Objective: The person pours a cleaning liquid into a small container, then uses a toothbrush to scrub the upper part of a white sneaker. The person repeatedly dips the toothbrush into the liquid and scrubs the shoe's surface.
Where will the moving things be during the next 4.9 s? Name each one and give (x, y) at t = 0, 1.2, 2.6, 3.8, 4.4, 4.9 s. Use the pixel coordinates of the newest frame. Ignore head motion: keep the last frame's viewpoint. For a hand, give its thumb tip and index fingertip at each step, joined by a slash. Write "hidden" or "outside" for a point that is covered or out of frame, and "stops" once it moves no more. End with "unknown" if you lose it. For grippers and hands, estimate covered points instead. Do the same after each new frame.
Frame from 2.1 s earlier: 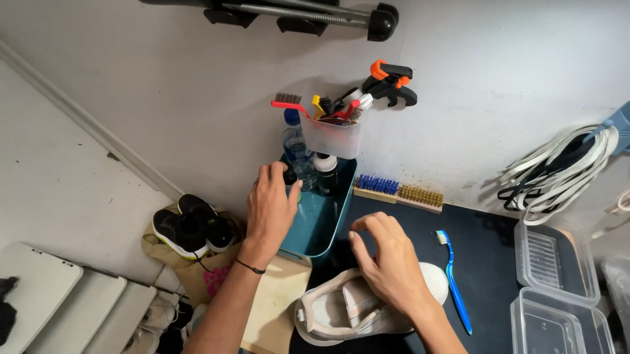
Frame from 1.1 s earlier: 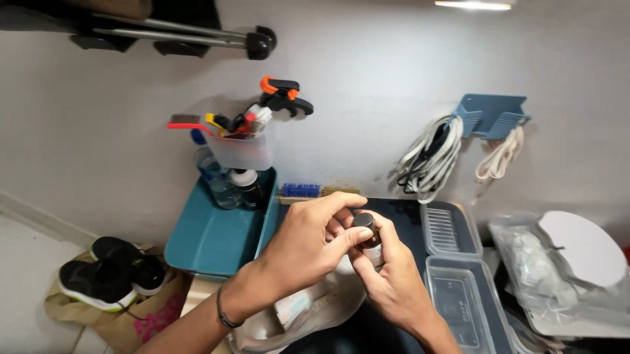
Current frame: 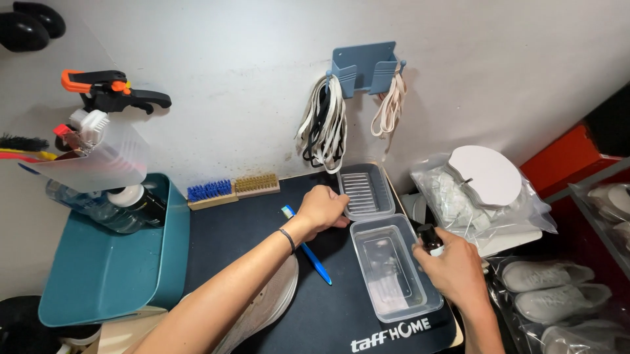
small dark bottle with white and green label: (434, 248) (405, 180) (440, 290) (463, 262) (448, 263) (440, 263)
clear plastic container with ribbed bottom: (366, 192) (344, 262) (403, 274) stops
shallow clear plastic container with smooth bottom: (395, 267) (367, 196) (374, 195) stops
left hand: (344, 198)/(339, 206) (309, 277)/(304, 287) (402, 276)/(393, 268) (387, 231)/(391, 219) (381, 267)/(373, 275) (377, 267)/(372, 276)
right hand: (417, 244)/(437, 227) (393, 181)/(391, 178) (419, 275)/(427, 275) (479, 271)/(471, 251) (477, 236)/(468, 242) (463, 227)/(450, 248)

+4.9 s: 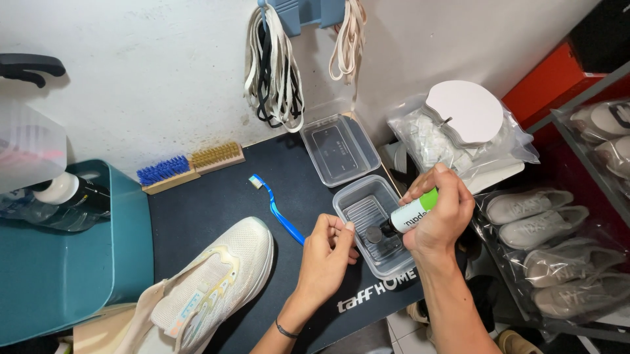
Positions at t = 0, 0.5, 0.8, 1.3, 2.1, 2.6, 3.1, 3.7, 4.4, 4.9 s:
small dark bottle with white and green label: (413, 212) (414, 215) (413, 216) (419, 216) (423, 217) (425, 217) stops
left hand: (351, 225)/(348, 235) (350, 226)/(347, 236) (350, 226)/(346, 236) (350, 226)/(347, 236) (350, 226)/(346, 235) (343, 225)/(345, 233) (340, 226)/(337, 239) stops
right hand: (436, 170)/(423, 195) (441, 171)/(428, 197) (437, 175)/(428, 199) (443, 178)/(435, 201) (447, 181)/(438, 202) (451, 182)/(443, 205) (453, 180)/(442, 205) (456, 178)/(448, 201) (463, 176)/(452, 196) (456, 182)/(449, 207)

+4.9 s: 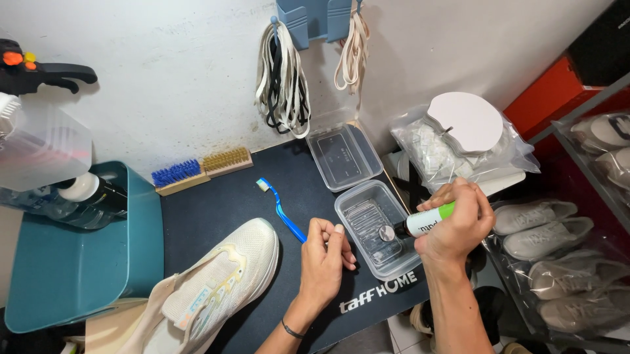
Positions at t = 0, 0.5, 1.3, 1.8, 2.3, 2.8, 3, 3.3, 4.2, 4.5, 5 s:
small dark bottle with white and green label: (427, 220) (428, 219) (435, 191) (427, 192) (385, 202) (306, 207) (270, 212) (192, 231) (74, 224) (48, 239) (57, 235)
blue toothbrush: (282, 215) (282, 215) (282, 215) (282, 215) (282, 215) (282, 215) (282, 215) (282, 215) (282, 215) (282, 215) (263, 205)
left hand: (339, 227)/(336, 239) (340, 228)/(337, 240) (339, 206)/(336, 199) (341, 206)/(344, 179) (392, 199)/(368, 156) (283, 210)/(286, 169) (225, 227)/(220, 177) (144, 260)/(83, 203) (47, 238)/(13, 221) (17, 244)/outside (176, 304)/(148, 316)
right hand: (454, 186)/(447, 209) (456, 184)/(449, 206) (465, 178)/(464, 176) (456, 180)/(444, 177) (412, 195)/(384, 198) (309, 218)/(304, 203) (265, 228)/(264, 212) (162, 244)/(137, 225) (175, 234)/(171, 219) (255, 192)/(254, 192) (278, 213)/(287, 220)

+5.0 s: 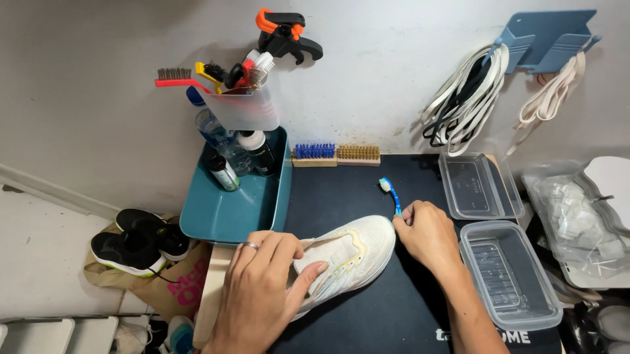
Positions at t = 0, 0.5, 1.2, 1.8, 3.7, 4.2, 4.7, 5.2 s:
white sneaker: (327, 267) (327, 265) (338, 285) (346, 273) (410, 221) (375, 240) (363, 245) (363, 245)
blue toothbrush: (397, 206) (400, 216) (448, 239) (449, 222) (488, 148) (453, 182) (440, 202) (427, 211)
left hand: (319, 265)/(296, 265) (333, 283)/(332, 267) (351, 323)/(331, 295) (328, 240)/(321, 231) (356, 271)/(369, 252) (333, 246)/(348, 227) (319, 225)/(326, 235) (333, 255)/(325, 267)
right hand: (401, 219)/(408, 228) (386, 230)/(394, 231) (414, 249)/(417, 238) (415, 243)/(411, 226) (478, 185)/(401, 154) (446, 215)/(416, 193) (426, 210)/(407, 199) (413, 198)/(403, 202)

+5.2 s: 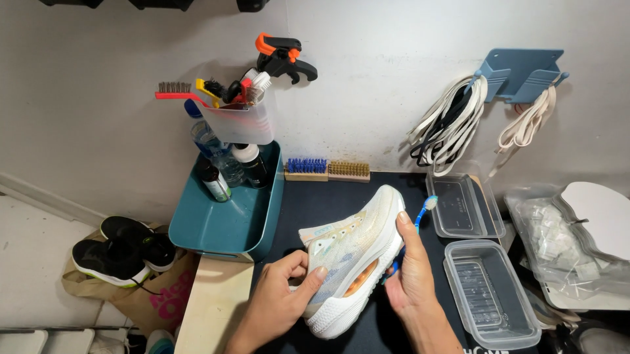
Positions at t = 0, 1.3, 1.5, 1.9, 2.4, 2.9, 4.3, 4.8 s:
clear plastic container with ribbed bottom: (490, 293) (490, 293) (490, 293) (490, 293) (490, 293) (490, 293) (490, 271) (488, 262)
white sneaker: (352, 261) (337, 273) (338, 271) (339, 269) (339, 272) (341, 300) (389, 286) (398, 289)
blue toothbrush: (414, 228) (433, 238) (425, 243) (412, 245) (414, 242) (444, 267) (550, 271) (548, 264)
left hand: (323, 269)/(314, 282) (322, 306)/(310, 309) (325, 302)/(310, 297) (319, 260)/(314, 248) (319, 268)/(327, 260) (362, 268)/(369, 284) (400, 239)/(409, 256) (411, 239)/(422, 257)
right hand: (401, 215)/(392, 219) (409, 253)/(403, 242) (416, 256)/(406, 248) (411, 261)/(402, 242) (412, 259)/(399, 243) (428, 279)/(412, 267) (538, 282)/(524, 269) (530, 277)/(520, 266)

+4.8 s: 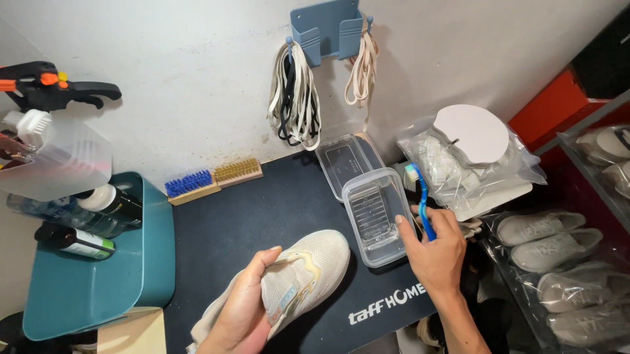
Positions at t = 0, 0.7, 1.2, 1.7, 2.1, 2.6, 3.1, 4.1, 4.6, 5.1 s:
white sneaker: (285, 289) (279, 288) (276, 284) (263, 295) (257, 294) (258, 299) hidden hidden hidden hidden
blue toothbrush: (423, 202) (401, 249) (400, 244) (397, 243) (402, 235) (405, 243) (335, 280) (285, 303) (298, 293) (299, 304)
left hand: (282, 234)/(304, 245) (277, 240)/(306, 246) (272, 238)/(305, 244) (248, 240)/(293, 242) (239, 240)/(289, 241) (235, 252)/(285, 245) unknown
right hand: (412, 219)/(404, 211) (450, 219)/(443, 211) (447, 222)/(442, 215) (441, 225)/(437, 219) (445, 231)/(442, 225) (435, 247)/(433, 241) (353, 286)/(352, 279) (321, 291)/(318, 283) (312, 306)/(304, 301) (319, 312)/(312, 303)

